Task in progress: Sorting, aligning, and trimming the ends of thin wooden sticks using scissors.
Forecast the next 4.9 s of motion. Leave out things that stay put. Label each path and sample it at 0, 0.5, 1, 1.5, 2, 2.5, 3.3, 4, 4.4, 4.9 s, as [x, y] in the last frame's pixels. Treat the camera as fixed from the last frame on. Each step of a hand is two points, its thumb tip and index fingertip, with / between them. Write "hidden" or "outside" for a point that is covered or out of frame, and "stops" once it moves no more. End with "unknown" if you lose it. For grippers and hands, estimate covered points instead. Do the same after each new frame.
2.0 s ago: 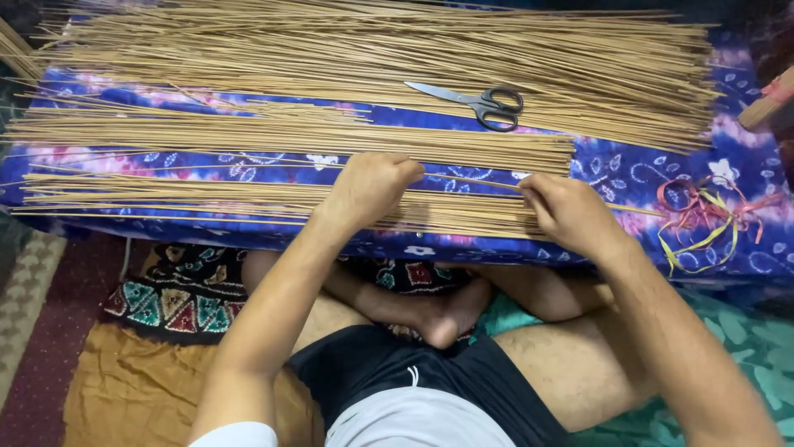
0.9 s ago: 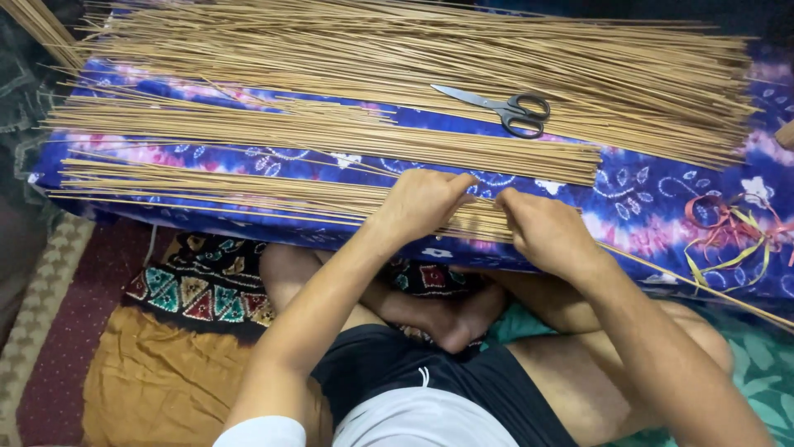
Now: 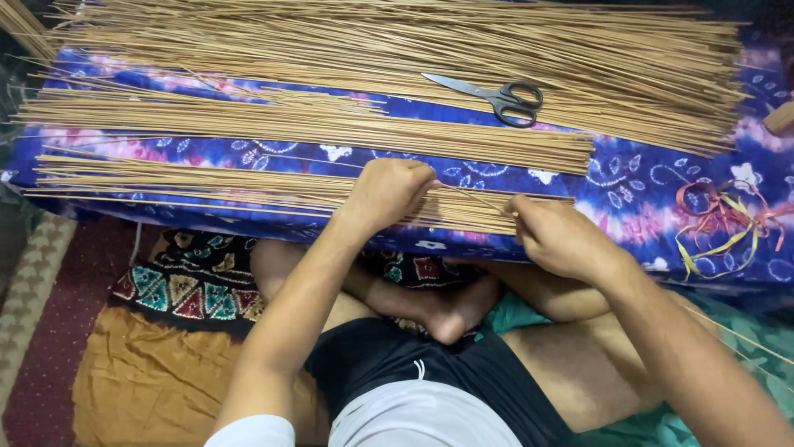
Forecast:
black-handled scissors: [495, 97] [495, 97] [495, 97] [498, 105] [499, 104] [456, 116] [436, 122] [439, 115] [502, 98] [492, 98]
pair of thin wooden sticks: [558, 233] [532, 248] [517, 258] [497, 260] [494, 251] [498, 251] [498, 251] [504, 259] [506, 264] [522, 232]
left hand: [433, 182]/[425, 184] [438, 153]/[416, 108] [431, 149]/[447, 126] [401, 142]/[413, 134] [405, 139]/[417, 130] [413, 139]/[423, 130] [412, 141]/[424, 129] [411, 140]/[423, 128] [408, 138]/[420, 128] [368, 96]/[379, 81]
right hand: [528, 224]/[514, 219] [497, 204]/[469, 189] [475, 204]/[451, 186] [522, 113]/[526, 100] [521, 124]/[530, 108] [456, 150]/[509, 137] [455, 141]/[482, 130] [458, 138]/[480, 123] [527, 113]/[526, 97] [471, 181]/[463, 197]

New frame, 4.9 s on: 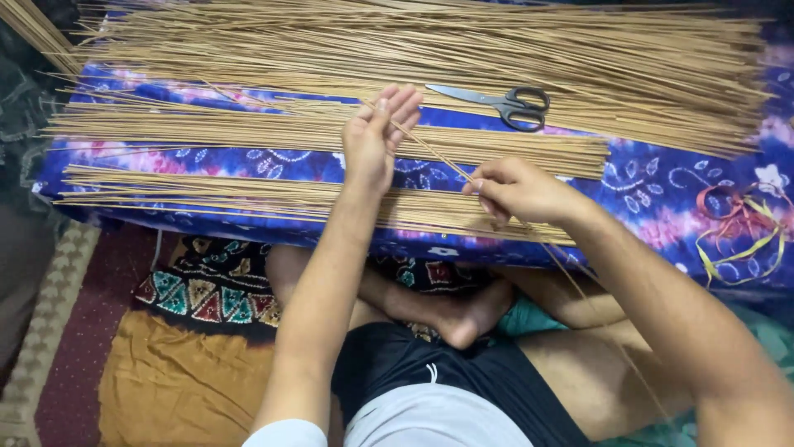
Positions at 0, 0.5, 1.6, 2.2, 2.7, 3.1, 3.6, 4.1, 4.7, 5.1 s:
pair of thin wooden sticks: [531, 233] [579, 221] [451, 184] [366, 176] [342, 177] [341, 179] [339, 179] hidden hidden hidden
left hand: [380, 102]/[390, 87] [411, 157]/[398, 123] [408, 178]/[407, 180] [443, 181]/[440, 184] [440, 185]/[439, 183] [438, 191]/[437, 189] [439, 193]/[438, 188] [420, 164]/[422, 157] [423, 138]/[420, 138] [423, 134]/[418, 135]
right hand: [480, 184]/[472, 199] [493, 194]/[492, 197] [543, 196]/[544, 200] [537, 201]/[529, 194] [597, 211]/[593, 202] [592, 216]/[591, 208] [606, 217]/[601, 208] [565, 183]/[563, 177] [515, 150]/[518, 148] [515, 149]/[518, 148]

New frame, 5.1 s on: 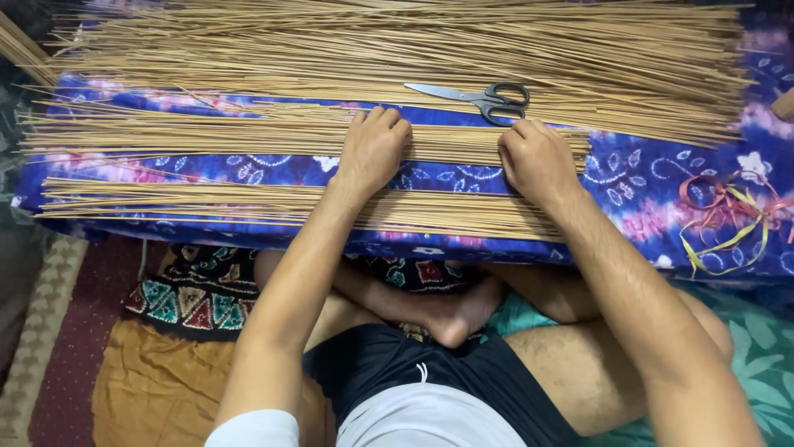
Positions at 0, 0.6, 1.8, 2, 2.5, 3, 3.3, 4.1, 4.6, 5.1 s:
pair of thin wooden sticks: hidden [298, 152] [302, 168] [303, 169] [303, 172] [300, 177] [301, 177] [322, 193] [320, 191] [333, 189]
left hand: [408, 135]/[403, 137] [391, 142]/[388, 143] [395, 190]/[397, 178] [398, 188]/[400, 179] [398, 191]/[397, 183] [397, 196]/[402, 185] [397, 191]/[402, 182] [411, 185]/[411, 193] [412, 183]/[411, 194] [450, 196]/[448, 201]
right hand: [503, 146]/[506, 145] [559, 172]/[559, 166] [561, 199]/[559, 191] [561, 200]/[557, 192] [559, 204]/[557, 198] [560, 205]/[559, 200] [563, 202]/[561, 196] [584, 173]/[611, 152] [589, 174]/[617, 152] [483, 201]/[477, 193]

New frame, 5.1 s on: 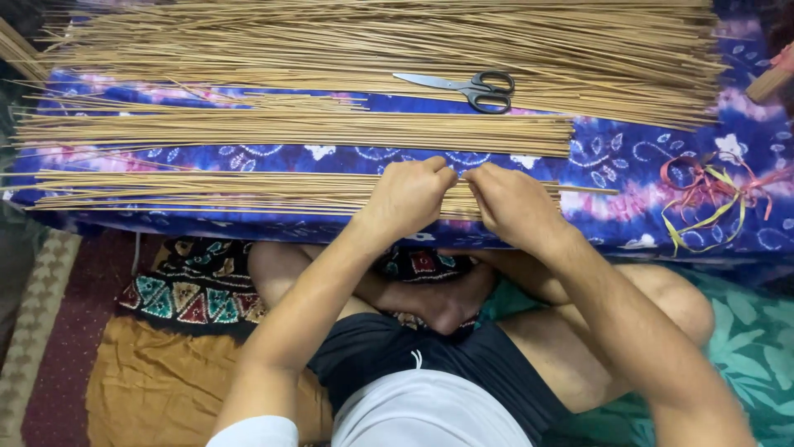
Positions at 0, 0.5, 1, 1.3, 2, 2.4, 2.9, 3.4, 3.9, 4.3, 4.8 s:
black-handled scissors: [466, 88] [466, 88] [466, 88] [466, 88] [466, 88] [466, 88] [466, 88] [481, 93] [482, 79] [450, 102] [427, 109]
pair of thin wooden sticks: [325, 178] [416, 167] [494, 184] [546, 223] [555, 233] [529, 247] [510, 261] [501, 258] stops
left hand: [440, 183]/[439, 188] [411, 164]/[407, 168] [407, 170]/[413, 146] [432, 181]/[437, 150] [438, 189]/[450, 154] [446, 187]/[435, 157] [407, 138]/[423, 123] [395, 137]/[410, 127] [407, 135]/[419, 125] [408, 137]/[422, 128] [413, 139]/[425, 128]
right hand: [473, 188]/[467, 180] [522, 187]/[518, 186] [521, 201]/[518, 199] [483, 210]/[476, 203] [490, 220]/[476, 208] [496, 206]/[467, 193] [478, 219]/[452, 200] [512, 105]/[513, 89] [522, 108]/[525, 91] [456, 131]/[500, 109] [455, 117]/[468, 102]

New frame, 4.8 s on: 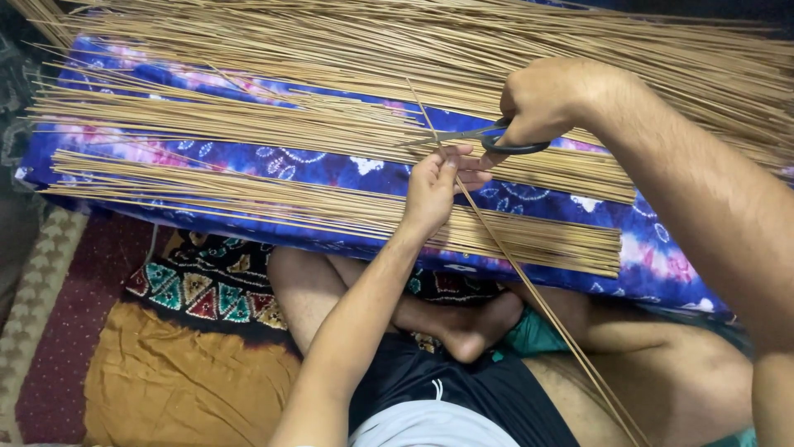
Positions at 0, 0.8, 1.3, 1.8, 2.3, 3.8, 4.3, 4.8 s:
black-handled scissors: [484, 134] [493, 133] [484, 138] [485, 135] [498, 135] [519, 106] stops
pair of thin wooden sticks: [533, 293] [532, 294] [532, 298] [532, 298] [534, 299] [562, 240] [591, 233] [516, 199]
left hand: [455, 157]/[469, 147] [458, 157]/[472, 150] [462, 162]/[477, 153] [463, 162]/[478, 154] [465, 164]/[480, 153] [370, 106]/[383, 91] [484, 205]/[481, 202] [458, 191]/[457, 188]
right hand: [510, 144]/[522, 129] [507, 164]/[540, 131] [494, 163]/[532, 134] [520, 138]/[532, 123] [536, 133]/[540, 126] [521, 215]/[513, 234] [512, 211]/[507, 214] [546, 209]/[545, 213]

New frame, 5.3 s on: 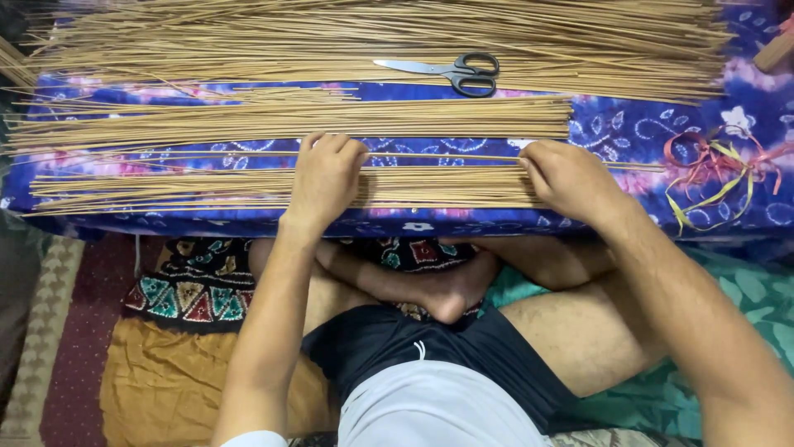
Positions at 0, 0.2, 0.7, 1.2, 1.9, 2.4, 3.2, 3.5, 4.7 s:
pair of thin wooden sticks: [397, 155] [368, 162] [304, 160] [294, 171] [297, 174] hidden hidden hidden hidden
left hand: [365, 155]/[363, 155] [406, 164]/[402, 162] [400, 159]/[396, 161] [414, 176]/[412, 174] [418, 184]/[422, 159] [423, 190]/[423, 169] [423, 190]/[423, 171] [401, 163]/[401, 146] [389, 106]/[381, 107]
right hand: [526, 165]/[531, 168] [499, 169]/[503, 173] [539, 165]/[532, 163] [560, 178]/[564, 167] [558, 185]/[577, 157] [530, 215]/[564, 166] [530, 218]/[567, 166] [527, 160]/[542, 128] [479, 121]/[475, 117]

